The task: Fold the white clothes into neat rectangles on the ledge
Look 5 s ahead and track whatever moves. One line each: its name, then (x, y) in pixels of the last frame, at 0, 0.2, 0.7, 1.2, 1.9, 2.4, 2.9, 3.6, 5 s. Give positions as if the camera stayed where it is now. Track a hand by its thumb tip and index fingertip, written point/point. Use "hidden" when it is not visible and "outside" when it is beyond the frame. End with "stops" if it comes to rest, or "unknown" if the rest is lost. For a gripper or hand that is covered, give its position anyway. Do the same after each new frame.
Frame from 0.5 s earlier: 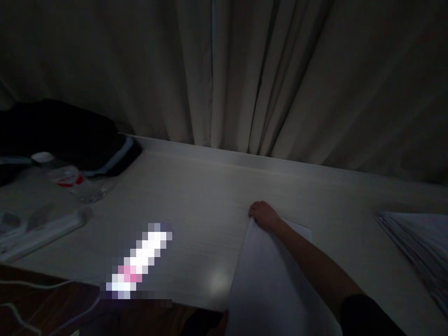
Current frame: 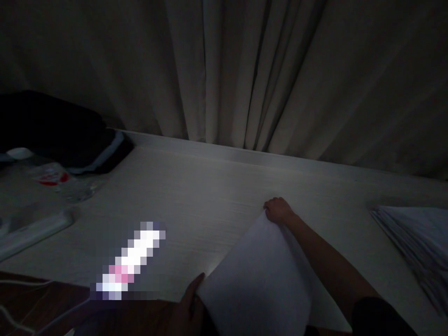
folded white garment: (259, 280) (260, 282) (265, 289) (263, 288) (265, 291) (270, 303) (273, 295) (268, 284) (262, 286)
left hand: (199, 294)/(201, 276) (194, 321)/(190, 306) outside outside outside outside (204, 283)/(205, 278) (203, 270)/(203, 277) outside
right hand: (267, 209)/(266, 208) (294, 222)/(296, 216) (335, 281)/(332, 282) outside outside outside outside outside (326, 269)/(329, 277)

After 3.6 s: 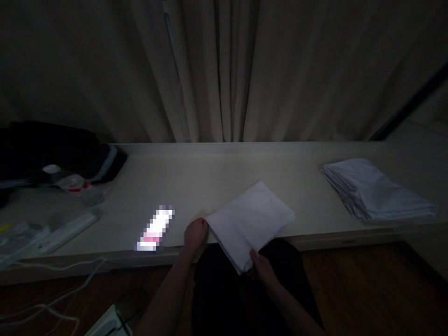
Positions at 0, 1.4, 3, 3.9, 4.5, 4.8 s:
left hand: (206, 222)/(207, 228) (243, 260)/(243, 262) (239, 265)/(235, 260) (237, 269)/(236, 264) (228, 267)/(239, 270) (233, 264)/(240, 268)
right hand: (251, 249)/(250, 259) (284, 205)/(286, 209) (239, 197)/(241, 187) (205, 221)/(204, 218) (207, 209)/(213, 212) (204, 211)/(211, 214)

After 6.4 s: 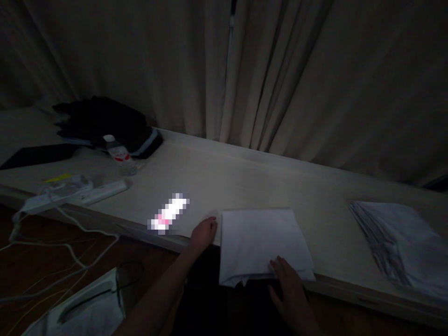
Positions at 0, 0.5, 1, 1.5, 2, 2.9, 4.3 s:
folded white garment: (262, 245) (262, 244) (264, 244) (260, 244) (249, 230) (250, 228) (260, 244)
left hand: (216, 223)/(216, 219) (220, 213)/(223, 212) (219, 216)/(222, 217) (223, 210)/(221, 218) (224, 196)/(222, 193) (233, 239)/(233, 223) (235, 256)/(239, 248)
right hand: (272, 286)/(271, 262) (231, 278)/(226, 284) (239, 278)/(239, 283) (256, 306)/(255, 303) (293, 224)/(291, 222) (264, 235)/(266, 220) (261, 284)/(261, 258)

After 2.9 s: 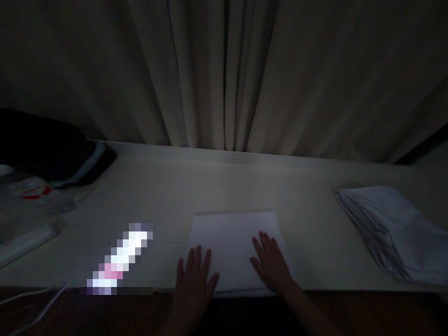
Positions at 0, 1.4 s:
folded white garment: (234, 252) (246, 285)
left hand: (214, 276)/(212, 253) (209, 328)/(218, 303)
right hand: (252, 257)/(253, 237) outside/(249, 306)

